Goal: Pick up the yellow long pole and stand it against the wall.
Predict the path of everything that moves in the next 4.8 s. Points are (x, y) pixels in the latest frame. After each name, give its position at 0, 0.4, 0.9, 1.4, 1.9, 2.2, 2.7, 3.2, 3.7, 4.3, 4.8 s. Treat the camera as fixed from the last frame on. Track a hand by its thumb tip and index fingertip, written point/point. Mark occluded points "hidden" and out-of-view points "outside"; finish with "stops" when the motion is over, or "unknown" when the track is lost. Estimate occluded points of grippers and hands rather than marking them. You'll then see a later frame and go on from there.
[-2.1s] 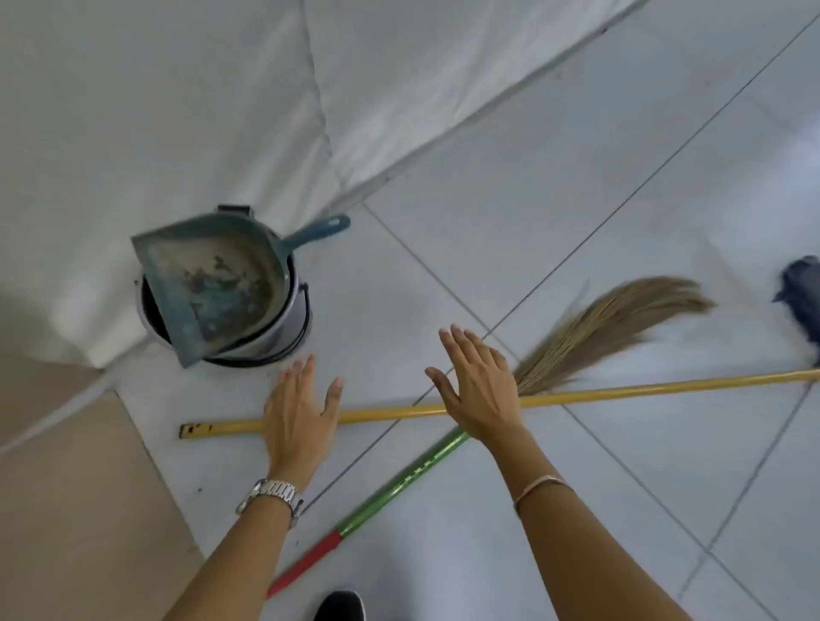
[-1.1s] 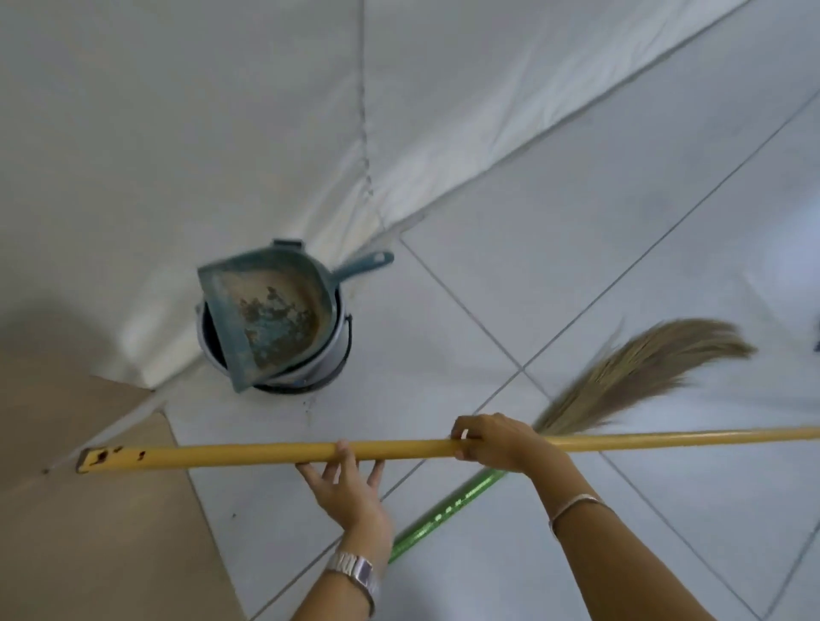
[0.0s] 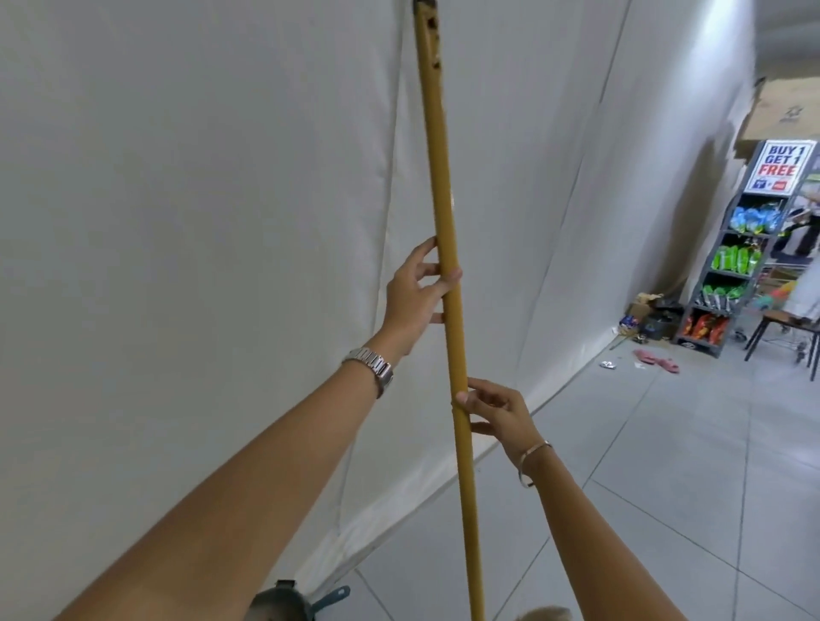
mop with long yellow pole: (466, 474) (434, 442) outside hidden hidden outside outside outside outside outside outside
left hand: (460, 269)/(437, 239) (479, 145)/(459, 132) outside outside outside outside outside outside outside outside (132, 425)/(121, 370)
right hand: (456, 398)/(455, 386) (444, 342)/(434, 326) outside outside outside outside outside outside outside outside (187, 436)/(214, 391)

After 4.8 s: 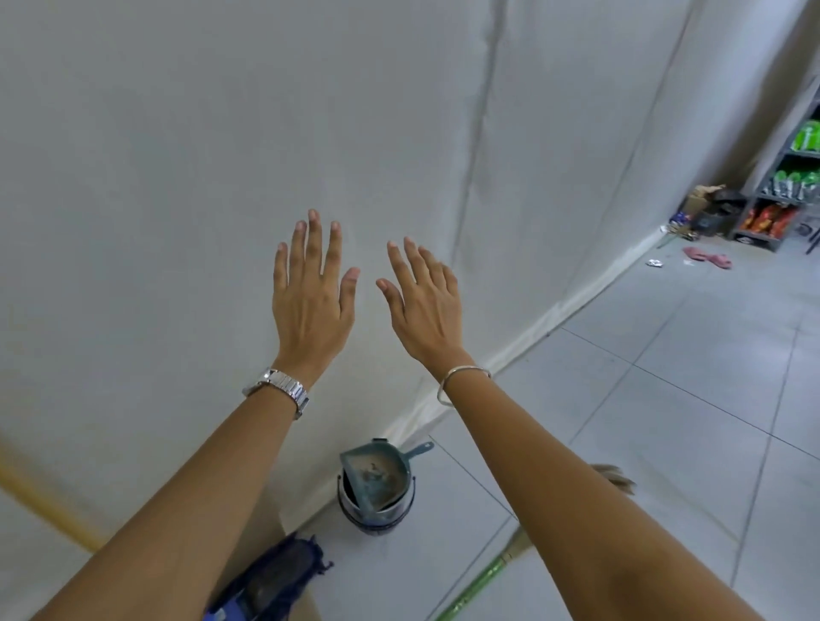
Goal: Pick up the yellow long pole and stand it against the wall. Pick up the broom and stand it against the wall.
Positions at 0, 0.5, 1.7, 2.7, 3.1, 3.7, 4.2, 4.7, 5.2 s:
grass broom with red and green handle: (512, 548) (512, 548) (498, 563) (465, 445) (447, 389) (204, 416) outside outside outside
left hand: (351, 266)/(329, 223) (471, 417)/(453, 394) outside (425, 359)/(412, 353) (415, 225)/(405, 207) (31, 95)/outside outside outside outside
right hand: (385, 281)/(394, 245) (492, 418)/(493, 399) (458, 602)/(448, 598) (431, 417)/(430, 404) (404, 326)/(417, 307) (138, 300)/(150, 265) outside outside outside

